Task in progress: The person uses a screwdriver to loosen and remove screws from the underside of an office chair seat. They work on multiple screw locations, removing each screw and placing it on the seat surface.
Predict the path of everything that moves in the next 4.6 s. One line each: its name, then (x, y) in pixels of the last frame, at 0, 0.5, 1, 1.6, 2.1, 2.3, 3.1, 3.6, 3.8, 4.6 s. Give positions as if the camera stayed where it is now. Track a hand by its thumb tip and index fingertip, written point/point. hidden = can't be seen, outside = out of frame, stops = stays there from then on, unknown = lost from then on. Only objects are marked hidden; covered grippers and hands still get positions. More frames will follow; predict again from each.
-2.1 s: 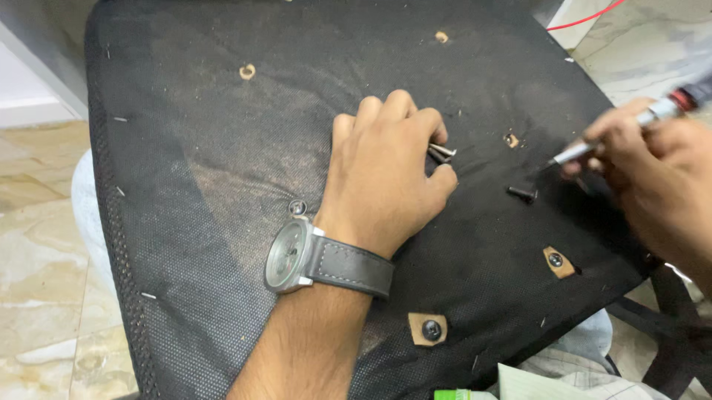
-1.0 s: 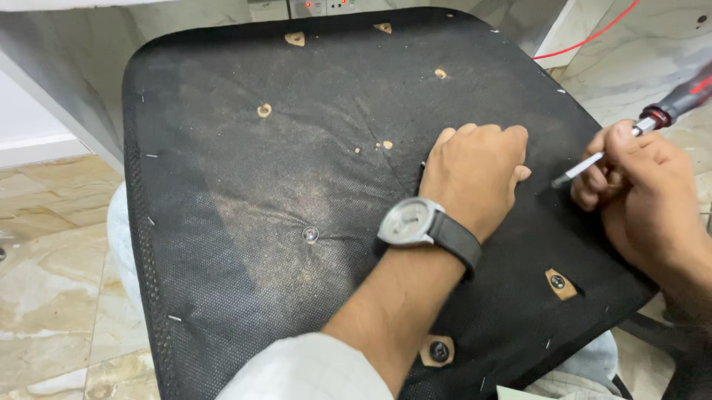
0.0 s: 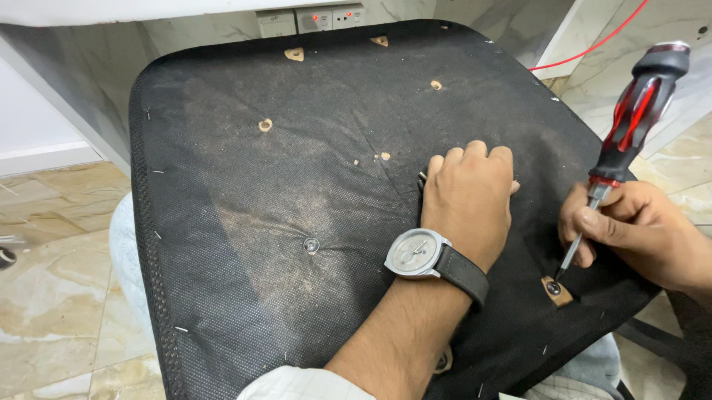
red and black screwdriver: (611, 170) (610, 168) (607, 168) (613, 163) (606, 161) (606, 160) (609, 162) (625, 153) (658, 93) (645, 97)
black screw: hidden hidden hidden (517, 179) (515, 180) (518, 177) hidden hidden hidden (523, 147)
left hand: (514, 180)/(502, 175) (523, 177)/(505, 173) (508, 185)/(515, 172) (516, 183)/(524, 170) (517, 188)/(520, 175) (521, 185)/(521, 172) (509, 170)/(521, 160) (511, 167)/(513, 156) (523, 170)/(514, 165) (523, 170)/(509, 152)
right hand: (579, 209)/(574, 231) (581, 211)/(576, 231) (574, 213)/(575, 233) (583, 209)/(576, 228) (572, 206)/(572, 227) (573, 204)/(571, 222) (578, 208)/(573, 227) (576, 200)/(568, 216) (623, 113)/(590, 141) (606, 100)/(569, 125)

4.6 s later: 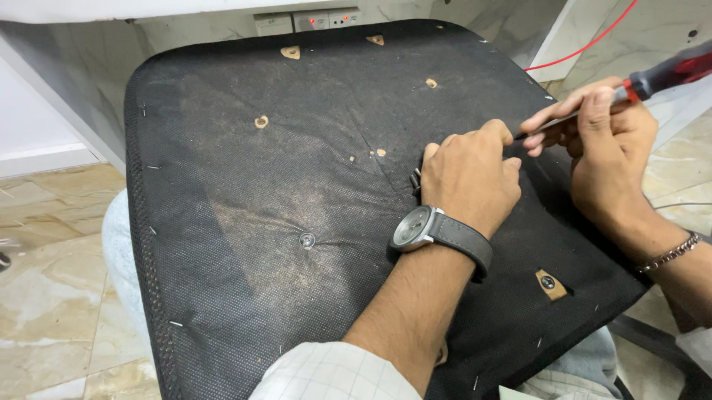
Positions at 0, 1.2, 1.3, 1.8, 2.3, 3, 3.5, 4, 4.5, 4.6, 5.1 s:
red and black screwdriver: (636, 88) (601, 85) (596, 83) (592, 70) (578, 66) (584, 69) (574, 69) (579, 71) (588, 71) (586, 70) (567, 71)
black screw: (517, 138) (504, 149) (502, 152) (505, 154) (503, 151) (509, 148) (507, 150) (508, 154) stops
left hand: (518, 162)/(504, 144) (512, 156)/(496, 152) (511, 159)/(495, 153) (516, 162)/(500, 158) (509, 156)/(502, 157) (517, 155)/(500, 158) stops
right hand: (598, 90)/(562, 117) (554, 107)/(521, 115) (540, 111)/(520, 127) (543, 101)/(530, 125) (533, 103)/(516, 107) (550, 100)/(533, 114) (550, 108)/(533, 110) (543, 115)/(554, 116) (551, 104)/(536, 109) (551, 104)/(535, 109) (535, 113)/(529, 116)

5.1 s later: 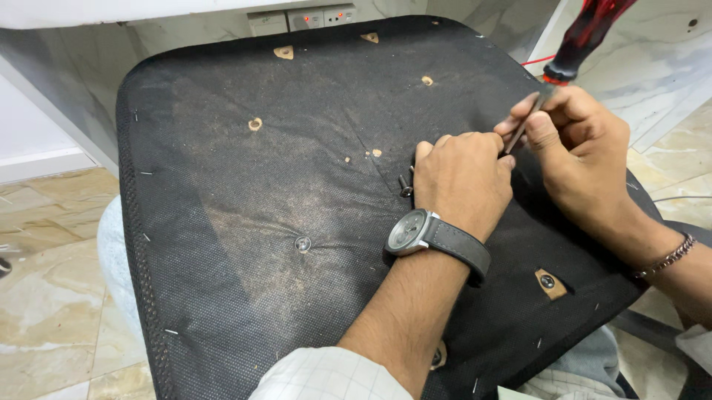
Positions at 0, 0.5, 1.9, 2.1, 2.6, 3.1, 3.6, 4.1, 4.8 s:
red and black screwdriver: (562, 69) (579, 74) (572, 70) (562, 70) (571, 73) (569, 70) (571, 72) (573, 74) (578, 69)
left hand: (512, 160)/(497, 162) (512, 157)/(488, 156) (519, 146)/(511, 143) (519, 146)/(510, 146) (517, 149)/(508, 146) (520, 148)/(510, 142) (518, 149)/(510, 146) (513, 150)/(509, 143) (520, 148)/(511, 143)
right hand: (530, 111)/(525, 114) (545, 113)/(528, 106) (536, 107)/(535, 116) (531, 113)/(529, 118) (543, 111)/(530, 111) (543, 114)/(530, 124) (526, 108)/(529, 119) (526, 117)/(535, 122) (550, 109)/(535, 114)

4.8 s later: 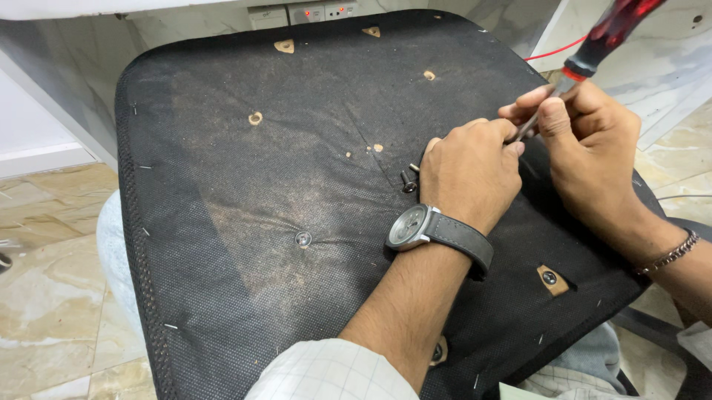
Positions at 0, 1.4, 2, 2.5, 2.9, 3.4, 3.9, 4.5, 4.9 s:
red and black screwdriver: (581, 64) (574, 63) (575, 77) (576, 71) (578, 77) (574, 74) (581, 79) (572, 72) (575, 72)
right hand: (552, 106)/(537, 111) (540, 102)/(536, 118) (527, 112)/(531, 98) (527, 101)/(529, 105) (528, 111)/(536, 111) (529, 108)/(539, 112) stops

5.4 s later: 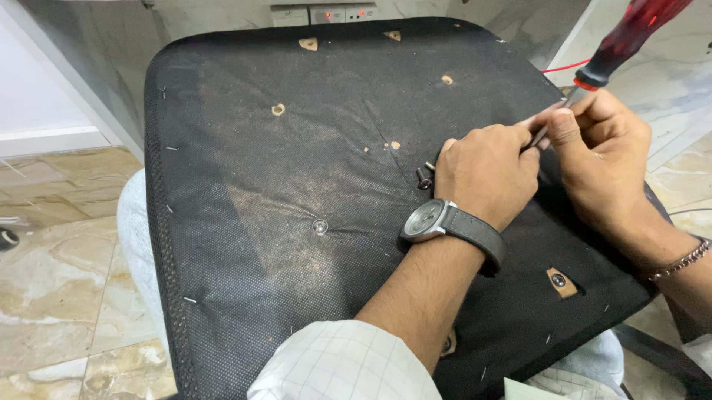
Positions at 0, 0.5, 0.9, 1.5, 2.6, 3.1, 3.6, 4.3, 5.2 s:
right hand: (554, 109)/(554, 122) (567, 113)/(548, 117) (550, 106)/(553, 123) (561, 112)/(559, 115) (563, 117)/(561, 112) (565, 113)/(560, 112) (564, 113)/(555, 103) (560, 97)/(553, 116) (556, 108)/(564, 114)

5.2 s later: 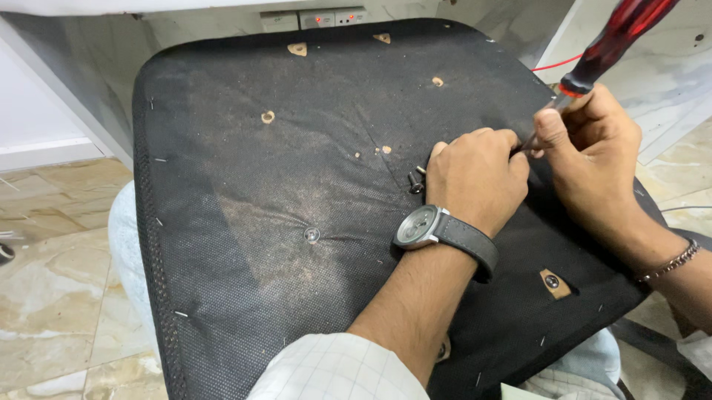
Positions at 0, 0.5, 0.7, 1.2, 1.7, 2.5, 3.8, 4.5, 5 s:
right hand: (544, 112)/(552, 117) (548, 107)/(542, 114) (552, 113)/(542, 114) (546, 107)/(536, 115) (543, 114)/(533, 112) (539, 113)/(539, 116) (529, 122)/(533, 126) (533, 120)/(546, 116) (533, 121)/(542, 120)

